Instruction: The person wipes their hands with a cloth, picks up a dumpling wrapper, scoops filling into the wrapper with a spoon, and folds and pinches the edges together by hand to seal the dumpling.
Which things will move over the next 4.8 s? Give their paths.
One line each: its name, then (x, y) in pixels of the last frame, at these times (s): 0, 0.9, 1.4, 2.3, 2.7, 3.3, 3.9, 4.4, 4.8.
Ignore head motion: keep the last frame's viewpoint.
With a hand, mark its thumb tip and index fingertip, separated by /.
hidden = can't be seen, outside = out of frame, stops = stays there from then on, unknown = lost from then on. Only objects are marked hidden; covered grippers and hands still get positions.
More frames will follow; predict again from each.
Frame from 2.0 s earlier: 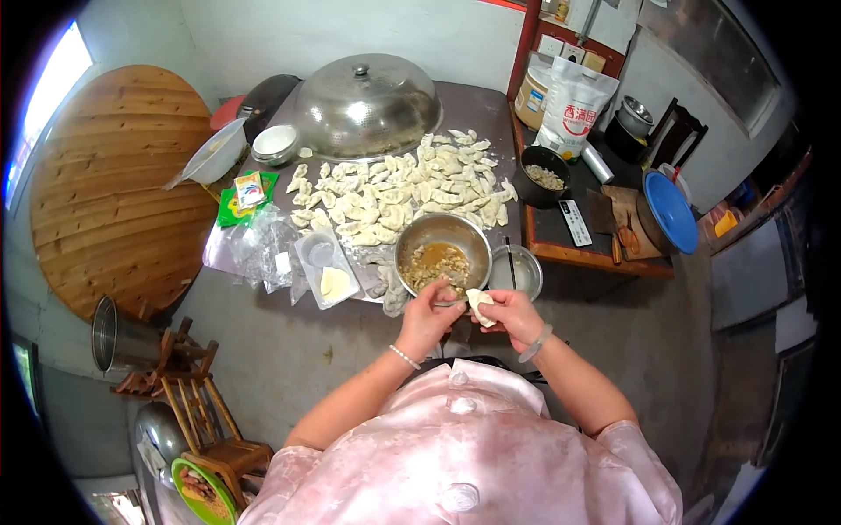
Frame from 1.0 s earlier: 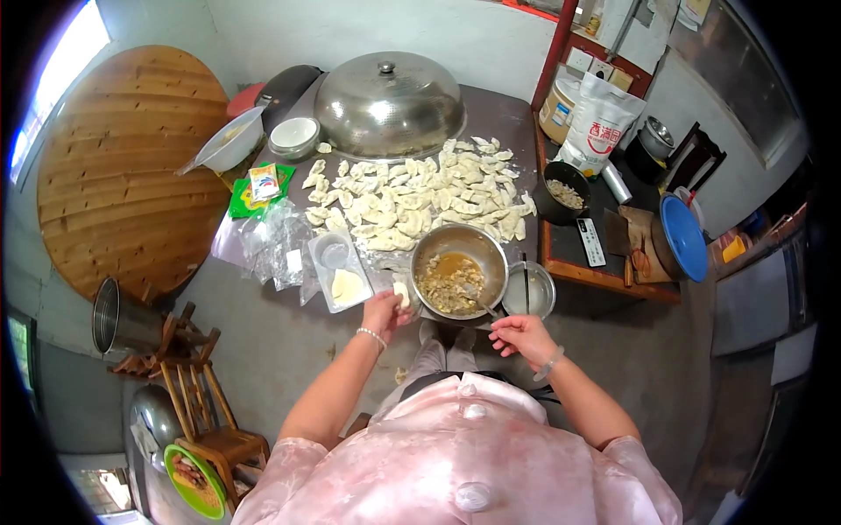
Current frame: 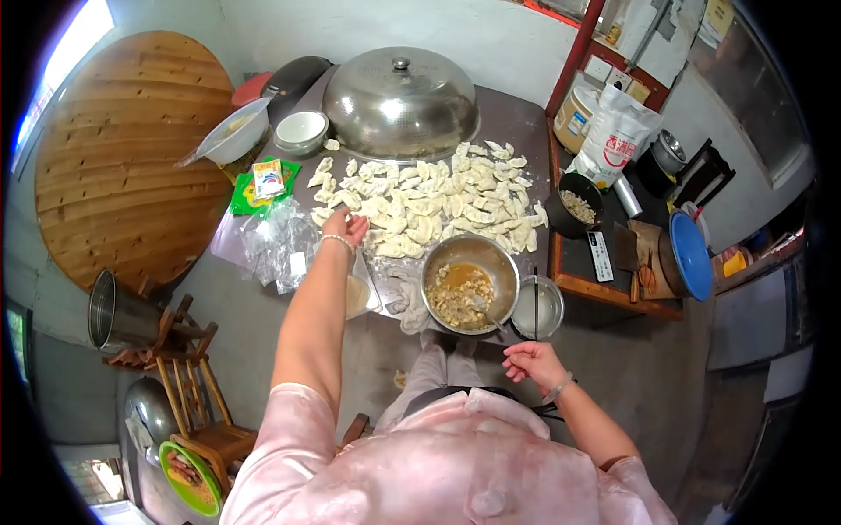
round dumpling wrapper: (356, 295) (356, 295) (351, 292) (476, 332) (482, 342) (483, 341) (488, 336) (479, 317) (452, 327)
clear plastic wrapper tray: (360, 285) (360, 285) (360, 285) (360, 285) (346, 275) stops
left hand: (345, 209)/(350, 213) (346, 282)/(340, 273) (347, 264)/(349, 266) (451, 332)/(452, 321) (350, 287)/(349, 275) (344, 286)/(344, 285) (360, 313)/(364, 303) (423, 311)/(448, 312) (414, 303)/(453, 298)
right hand: (512, 357)/(506, 355) (512, 353)/(506, 349) (511, 348)/(505, 345) (493, 321)/(490, 316) (493, 329)/(491, 325) (492, 329)/(490, 325) (499, 325)/(497, 321) (486, 307)/(483, 301) (478, 333)/(473, 322)

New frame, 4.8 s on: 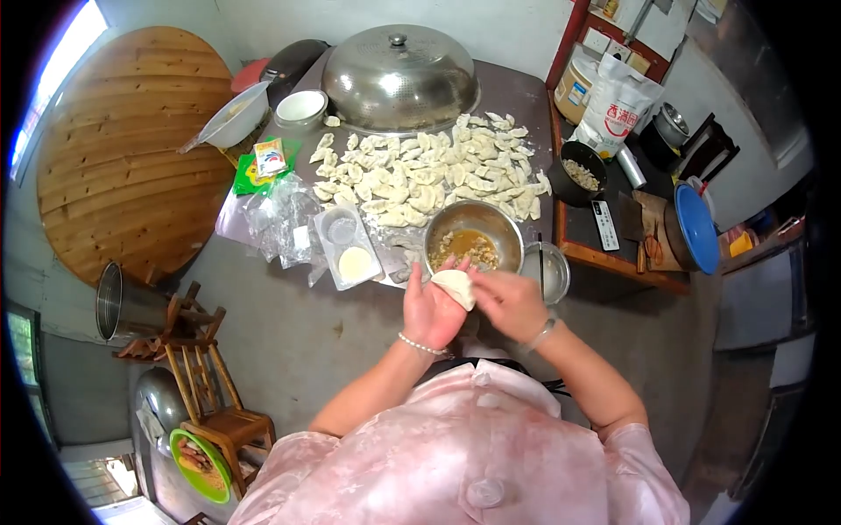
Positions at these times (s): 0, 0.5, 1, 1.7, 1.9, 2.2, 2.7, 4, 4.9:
round dumpling wrapper: (455, 286) (437, 301) (425, 305) (427, 303) (425, 303) (424, 305) (440, 285) (416, 295) (429, 285)
left hand: (415, 264)/(455, 258) (425, 284)/(443, 272) (410, 285)/(431, 276) (407, 283)/(432, 277) (407, 282)/(431, 277) (404, 284)/(429, 277) (412, 264)/(442, 258) (392, 273)/(422, 267) (401, 266)/(433, 258)
right hand: (480, 291)/(476, 279) (538, 276)/(537, 272) (518, 284)/(516, 282) (485, 286)/(489, 291) (488, 290)/(488, 294) (499, 287)/(497, 288) (515, 279)/(510, 281) (491, 288)/(492, 289) (512, 277)/(506, 280)

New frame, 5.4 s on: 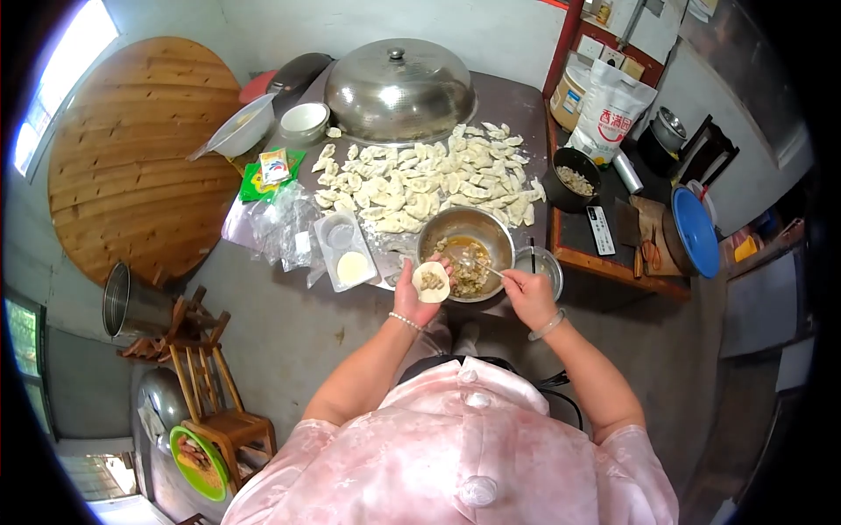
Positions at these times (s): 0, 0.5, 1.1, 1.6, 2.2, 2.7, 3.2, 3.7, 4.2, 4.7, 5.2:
round dumpling wrapper: (431, 282) (408, 290) (406, 294) (409, 293) (406, 293) (412, 294) (411, 297) (408, 297) (409, 294) (417, 291) (419, 293)
metal spoon: (484, 268) (481, 276) (472, 288) (475, 289) (467, 289) (480, 280) (481, 275) (468, 284) (481, 284) (497, 287) (499, 289)
left hand: (406, 260)/(438, 255) (383, 269)/(416, 263) (380, 273)/(411, 268) (384, 272)/(415, 267) (381, 272)/(411, 267) (388, 272)/(418, 268) (387, 275)/(416, 271) (383, 276)/(413, 272) (384, 272)/(415, 268) (391, 268)/(421, 266) (394, 269)/(423, 267)
right hand: (505, 281)/(503, 276) (493, 283)/(494, 283) (487, 291)/(486, 295) (487, 294)/(490, 296) (490, 292)/(492, 296) (497, 290)/(496, 290) (493, 274)/(494, 277) (482, 282)/(480, 286) (503, 285)/(506, 289) (514, 284)/(512, 289) (512, 283)/(512, 288)

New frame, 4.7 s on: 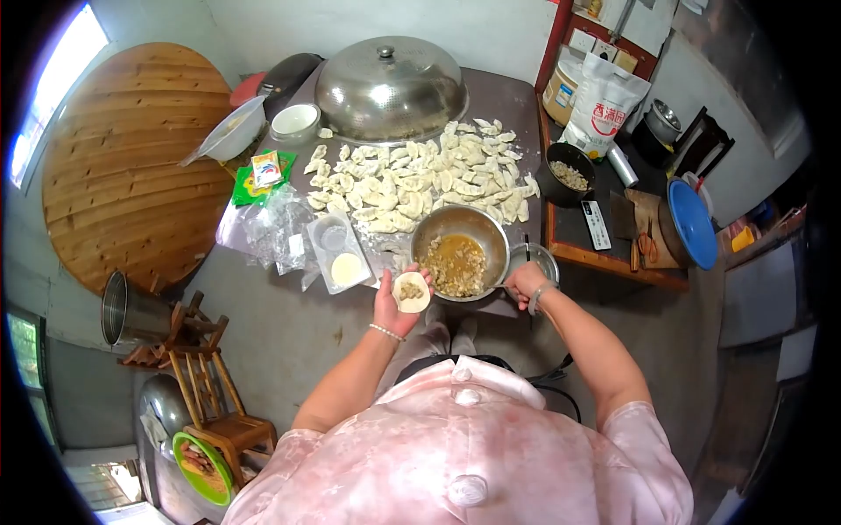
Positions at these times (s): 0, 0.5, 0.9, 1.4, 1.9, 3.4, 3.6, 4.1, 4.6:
round dumpling wrapper: (411, 291) (413, 294) (414, 295) (422, 285) (430, 280) (434, 293) (442, 281) (451, 276) (463, 270)
metal spoon: (491, 286) (494, 288) (495, 285) (463, 268) (475, 276) (495, 286) stops
thin black stick: (528, 248) (528, 248) (528, 248) (528, 248) (528, 248) (543, 281) (539, 278) (534, 284) (513, 276)
left hand: (384, 270)/(415, 266) (387, 271)/(417, 267) (388, 273)/(418, 268) (395, 265)/(425, 259) (403, 259)/(434, 255) (407, 267)/(440, 267) (415, 257)/(450, 260) (427, 251)/(460, 251) (430, 243)/(472, 239)
right hand: (509, 282)/(507, 287) (507, 281)/(507, 286) (504, 278)/(509, 284) (491, 273)/(489, 279) (496, 291)/(489, 280) (562, 292)/(555, 286) (557, 289)/(552, 286) (558, 293)/(550, 290) (542, 298)/(534, 288)

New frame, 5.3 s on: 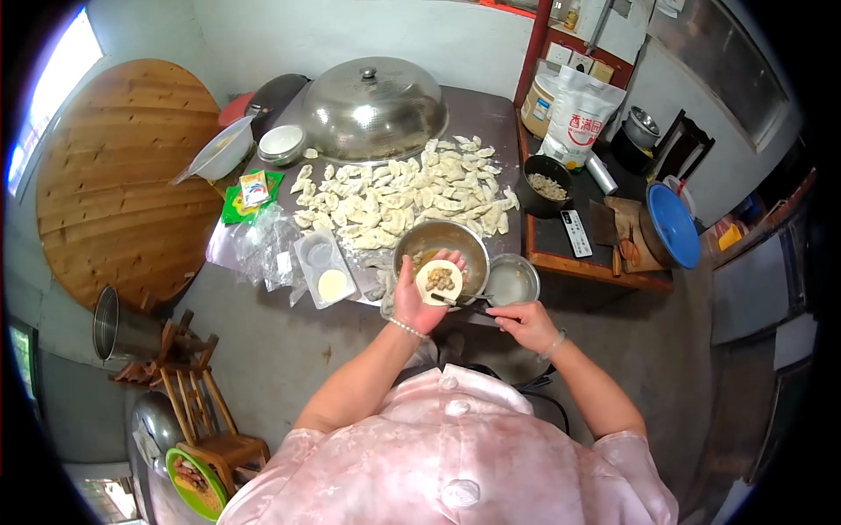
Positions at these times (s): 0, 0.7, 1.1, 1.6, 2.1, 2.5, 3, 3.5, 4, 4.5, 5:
round dumpling wrapper: (439, 282) (435, 289) (442, 291) (446, 292) (434, 281) (432, 283) (432, 287) (433, 293) (444, 295) (455, 301) (453, 305)
thin black stick: (463, 307) (526, 292) (506, 272) (491, 287) (452, 306) (481, 299) (516, 271) (512, 271) (509, 262) stops
left hand: (406, 257)/(446, 250) (403, 263)/(443, 256) (412, 262)/(453, 261) (411, 262)/(456, 260) (392, 259)/(440, 250) (393, 259)/(442, 252) (394, 261)/(441, 255) (397, 265)/(444, 260) (411, 265)/(457, 263) (421, 267)/(470, 269) (448, 292)/(471, 275)
right hand: (499, 321)/(489, 312) (547, 303)/(542, 299) (536, 291)/(528, 282) (504, 295)/(495, 286) (489, 323)/(481, 314) (516, 313)/(508, 305) (536, 288)/(534, 286) (517, 293)/(520, 291) (500, 301)/(490, 291) (485, 318)/(476, 314) (476, 315)/(477, 310)

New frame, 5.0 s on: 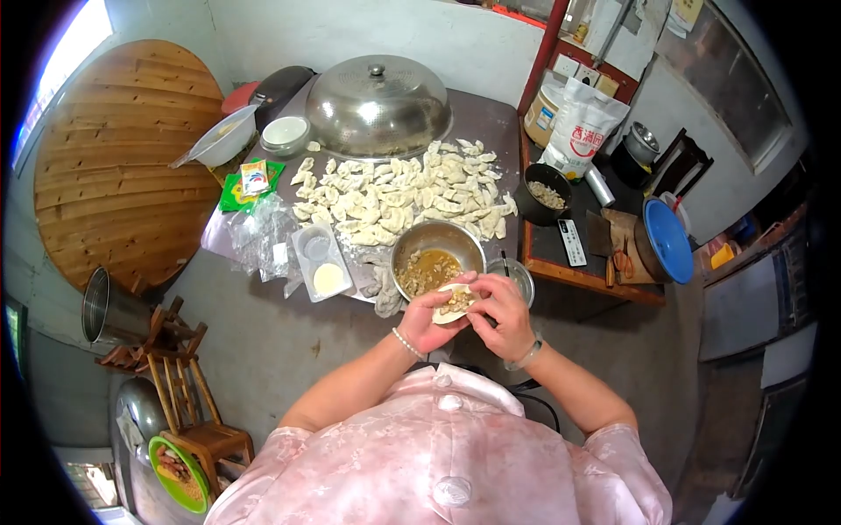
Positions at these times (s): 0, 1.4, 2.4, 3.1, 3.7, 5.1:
round dumpling wrapper: (453, 303) (465, 302) (478, 305) (482, 305) (481, 309) (472, 303)
left hand: (448, 290)/(472, 275) (475, 310)/(478, 282) (483, 312)/(484, 290) (470, 314)/(470, 298) (471, 300)/(476, 292) (473, 315)/(479, 292)
right hand: (476, 314)/(478, 310) (489, 298)/(493, 295) (499, 299)/(500, 297) (500, 301)/(500, 299) (496, 304)/(497, 303) (489, 309)/(490, 292)

